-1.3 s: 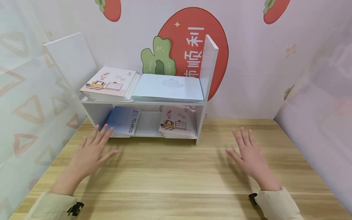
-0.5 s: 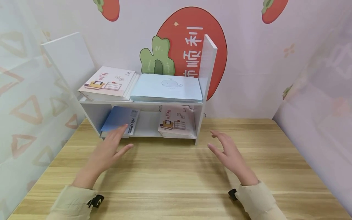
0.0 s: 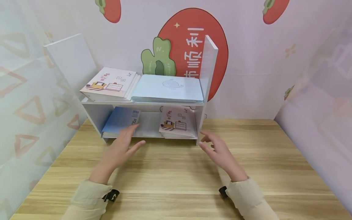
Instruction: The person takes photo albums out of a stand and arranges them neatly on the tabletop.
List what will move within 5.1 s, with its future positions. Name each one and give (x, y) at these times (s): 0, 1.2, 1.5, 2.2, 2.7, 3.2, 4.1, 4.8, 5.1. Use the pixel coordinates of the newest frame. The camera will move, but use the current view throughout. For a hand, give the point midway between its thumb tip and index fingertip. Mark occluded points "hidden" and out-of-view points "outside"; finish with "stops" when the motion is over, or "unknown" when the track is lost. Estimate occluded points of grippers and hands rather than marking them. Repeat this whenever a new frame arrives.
pink illustrated photo album: (178, 122) (178, 122) (178, 122) (178, 122) (176, 124) (176, 126) (175, 126) (175, 128) (174, 129)
left hand: (141, 133) (159, 125) (161, 126) (162, 128) (161, 130) (160, 134) (160, 132) (164, 138) (163, 138)
right hand: (199, 138) (191, 135) (191, 136) (190, 138) (191, 142) (190, 141) (190, 135) (188, 137) (189, 138)

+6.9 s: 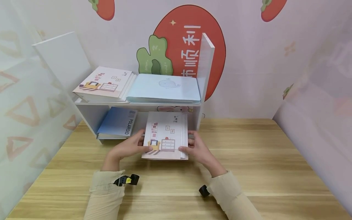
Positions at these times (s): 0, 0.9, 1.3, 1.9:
pink illustrated photo album: (167, 136) (158, 137) (149, 142) (134, 149)
left hand: (151, 140) (141, 142) (132, 146) (116, 154)
right hand: (183, 140) (174, 144) (165, 149) (152, 155)

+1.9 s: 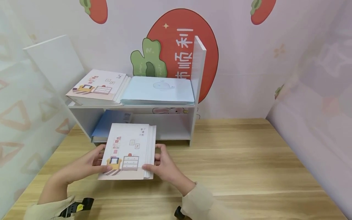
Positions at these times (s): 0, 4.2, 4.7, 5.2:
pink illustrated photo album: (129, 152) (98, 176) stops
left hand: (112, 157) (75, 179) unknown
right hand: (147, 157) (111, 188) (112, 187) (115, 180)

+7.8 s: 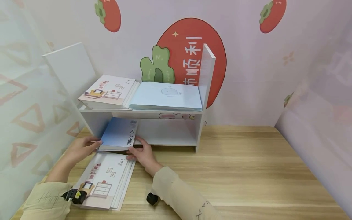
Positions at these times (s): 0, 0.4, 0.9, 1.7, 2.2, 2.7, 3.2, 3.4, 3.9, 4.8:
blue gradient Polaroid album: (119, 134) (119, 134) (119, 135) (122, 135) (125, 134) (127, 134) (131, 136) (133, 137) (138, 141) (144, 152)
left hand: (100, 142) (98, 140) (100, 143) (104, 143) (105, 143) (107, 145) (110, 147) (111, 149) (117, 154) (123, 164)
right hand: (131, 143) (132, 142) (132, 143) (136, 144) (140, 143) (142, 143) (146, 146) (148, 147) (154, 151) (159, 163)

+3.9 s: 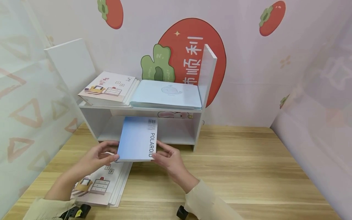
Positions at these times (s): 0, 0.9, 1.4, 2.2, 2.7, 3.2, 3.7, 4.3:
blue gradient Polaroid album: (138, 139) (144, 149) (145, 153) (144, 164) (145, 170) (145, 172) stops
left hand: (117, 151) (122, 161) (123, 166) (122, 175) (123, 182) (124, 183) (126, 186) (126, 186)
right hand: (154, 149) (159, 161) (160, 165) (158, 177) (158, 182) (158, 184) (159, 186) (159, 188)

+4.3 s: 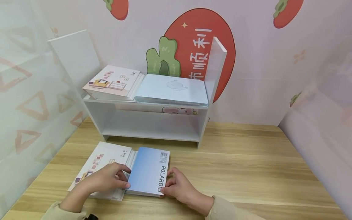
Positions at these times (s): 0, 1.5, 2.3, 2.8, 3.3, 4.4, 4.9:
left hand: (129, 182) (130, 182) (130, 149) (128, 122) (132, 107) (138, 100) (134, 103)
right hand: (162, 185) (169, 182) (187, 151) (197, 131) (197, 114) (194, 108) (195, 112)

